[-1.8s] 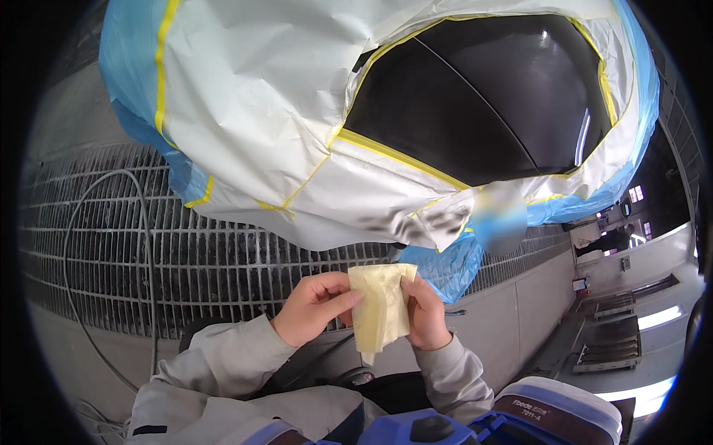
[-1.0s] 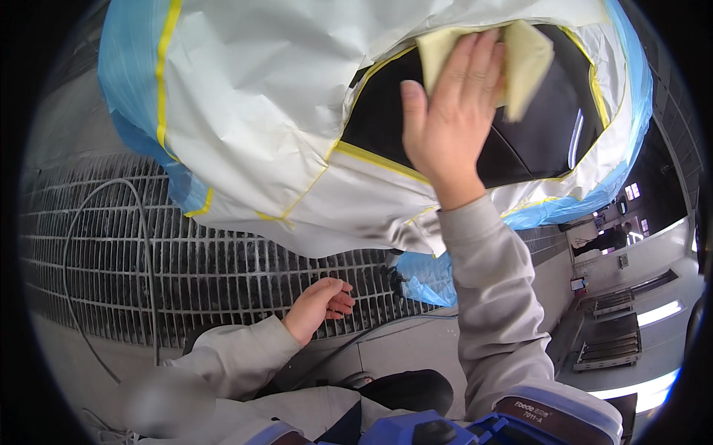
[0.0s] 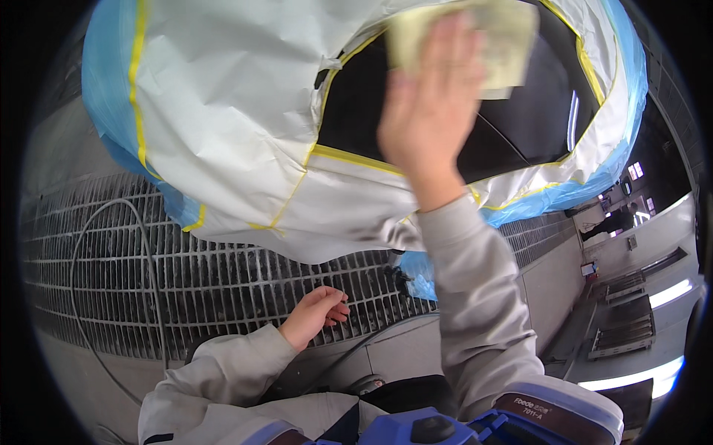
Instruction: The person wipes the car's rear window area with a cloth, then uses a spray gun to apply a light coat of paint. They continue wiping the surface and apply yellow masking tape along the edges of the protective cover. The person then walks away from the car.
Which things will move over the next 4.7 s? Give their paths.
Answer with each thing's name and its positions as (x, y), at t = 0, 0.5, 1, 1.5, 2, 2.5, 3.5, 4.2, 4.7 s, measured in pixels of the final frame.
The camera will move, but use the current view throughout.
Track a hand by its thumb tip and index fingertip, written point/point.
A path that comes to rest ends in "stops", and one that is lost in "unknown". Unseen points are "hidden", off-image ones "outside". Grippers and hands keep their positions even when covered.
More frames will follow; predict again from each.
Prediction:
pale yellow wiping cloth: (474, 47) (487, 58) (400, 74) (358, 265) (338, 322) (340, 339) (492, 8) outside (401, 24)
left hand: (337, 293)/(343, 300) (327, 288)/(332, 293) (336, 294)/(337, 298) (332, 284)/(320, 218) (316, 314)/(313, 297) (319, 329)/(327, 294) (520, 78)/(546, 30) (487, 64)/(520, 11) (435, 86)/(466, 22)
right hand: (394, 78)/(436, 28) (443, 80)/(474, 35) (366, 114)/(382, 61) (377, 278)/(363, 251) (396, 303)/(356, 296) (376, 309)/(361, 314) (366, 298)/(336, 314) (367, 304)/(337, 321) (373, 314)/(344, 327)

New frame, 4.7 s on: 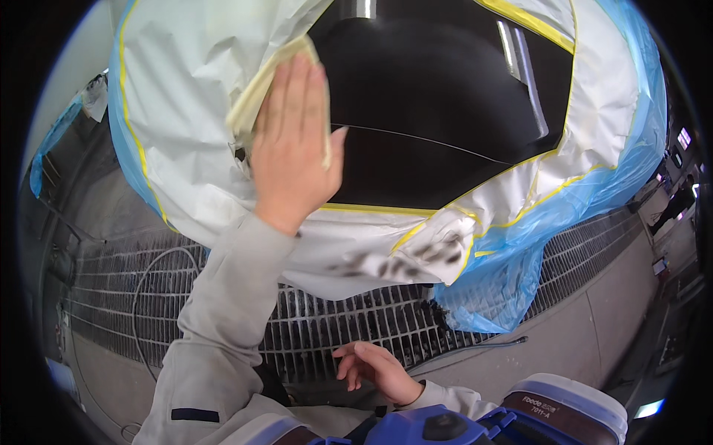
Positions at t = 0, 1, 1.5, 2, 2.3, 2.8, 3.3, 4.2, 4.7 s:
pale yellow wiping cloth: (273, 95) (306, 97) (295, 125) (285, 168) (296, 200) (275, 164) (280, 161) (282, 128) (282, 120)
left hand: (343, 125)/(325, 58) (382, 132)/(351, 68) (362, 157)/(331, 98) (341, 192)/(316, 144) (340, 213)/(324, 168) (334, 197)/(307, 149) (337, 198)/(309, 149) (339, 150)/(310, 99) (346, 145)/(319, 91)
right hand: (359, 345)/(335, 355) (344, 370)/(337, 366) (340, 385)/(341, 372) (341, 413)/(341, 389) (339, 413)/(342, 388) (338, 415)/(340, 389) (337, 414)/(339, 386) (340, 410)/(339, 382) (337, 407)/(336, 378)

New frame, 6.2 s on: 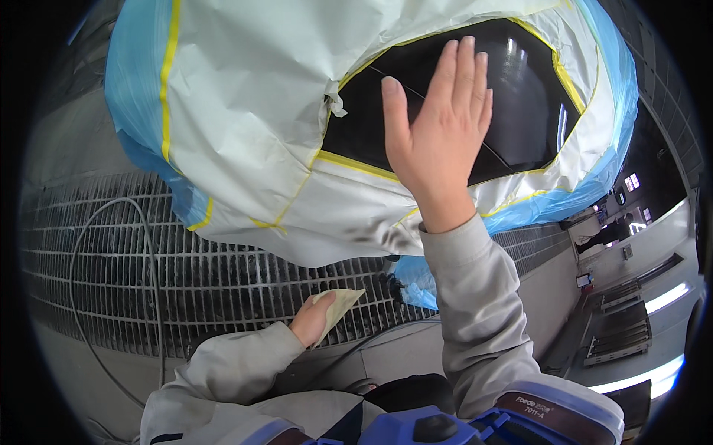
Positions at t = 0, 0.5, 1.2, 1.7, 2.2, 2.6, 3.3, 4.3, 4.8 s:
pale yellow wiping cloth: (336, 307) (328, 300) (322, 302) (316, 298) (313, 307) (550, 106) (397, 77) (413, 375) (409, 394)
left hand: (331, 292)/(346, 296) (325, 286)/(340, 288) (316, 287)/(333, 291) (308, 281)/(323, 284) (281, 275)/(310, 265) (274, 267)/(299, 260) (289, 269)/(306, 273) (224, 391)/(240, 367) (232, 415)/(260, 405)
right hand: (384, 86)/(454, 47) (391, 98)/(443, 53) (343, 156)/(380, 86) (357, 128)/(411, 63) (322, 308)/(308, 291) (527, 121)/(568, 100) (363, 110)/(391, 55) (425, 387)/(418, 375) (429, 406)/(425, 395)

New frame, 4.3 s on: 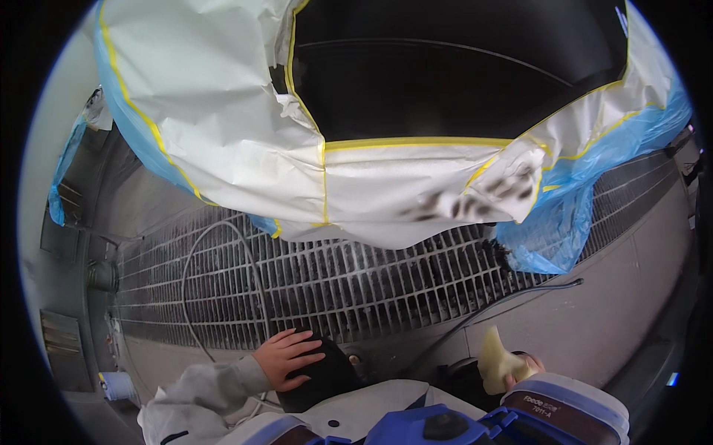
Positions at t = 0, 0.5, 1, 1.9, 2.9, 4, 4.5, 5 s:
pale yellow wiping cloth: (500, 363) (498, 382) (471, 426) outside hidden hidden hidden outside
left hand: (308, 377)/(323, 355) (308, 398)/(336, 390) (306, 435)/(333, 437) (331, 205)/(328, 212) unknown
right hand: (509, 379)/(507, 363) (515, 398)/(515, 384) (483, 440)/(485, 434) outside unknown

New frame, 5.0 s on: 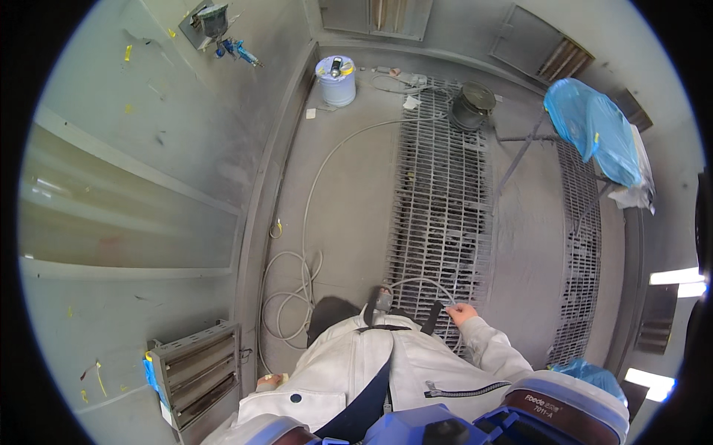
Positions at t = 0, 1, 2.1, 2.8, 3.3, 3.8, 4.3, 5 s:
pale yellow wiping cloth: (267, 379) hidden hidden (306, 88) (373, 198) (339, 328) (325, 393) outside
yellow masking tape roll: (348, 70) (348, 70) (354, 65) (295, 61) (320, 202) (274, 311) (279, 395) outside
left hand: (282, 372)/(279, 376) (272, 223)/(272, 231) (328, 179)/(332, 183) (310, 82)/(295, 87) (331, 232)/(328, 217) (304, 327)/(303, 332) (300, 381)/(302, 384) outside
right hand: (444, 309)/(448, 311) (401, 156)/(407, 162) (354, 71)/(355, 74) (292, 66)/(303, 59) (300, 191)/(298, 212) (243, 309)/(256, 295) (287, 379)/(284, 380) outside

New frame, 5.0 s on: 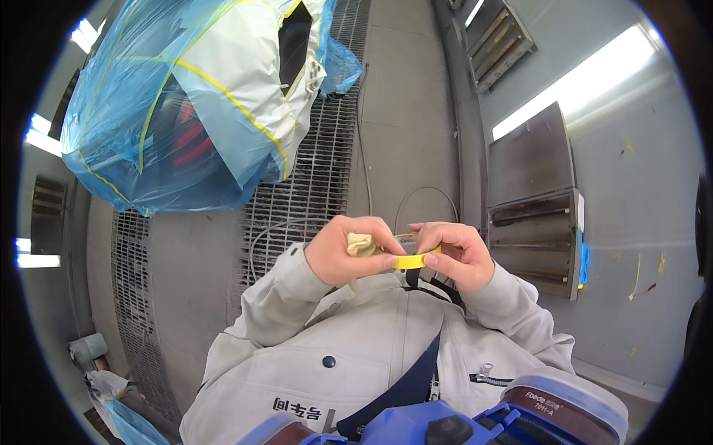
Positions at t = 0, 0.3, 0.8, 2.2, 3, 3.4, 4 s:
pale yellow wiping cloth: (360, 245) (356, 229) (346, 175) (324, 42) (332, 61) (316, 84) (302, 116)
yellow masking tape roll: (413, 254) (386, 221) (391, 157) (352, 29) (353, 53) (340, 71) (317, 105)
left hand: (393, 263)/(395, 258) (366, 241)/(364, 230) (375, 180)/(368, 176) (346, 38)/(345, 41) (343, 60)/(341, 64) (324, 81)/(323, 86) (313, 113)/(306, 113)
right hand: (428, 260)/(424, 261) (392, 231)/(390, 231) (393, 162)/(391, 168) (351, 23)/(356, 28) (363, 53)/(366, 54) (345, 69)/(346, 70) (322, 106)/(323, 106)

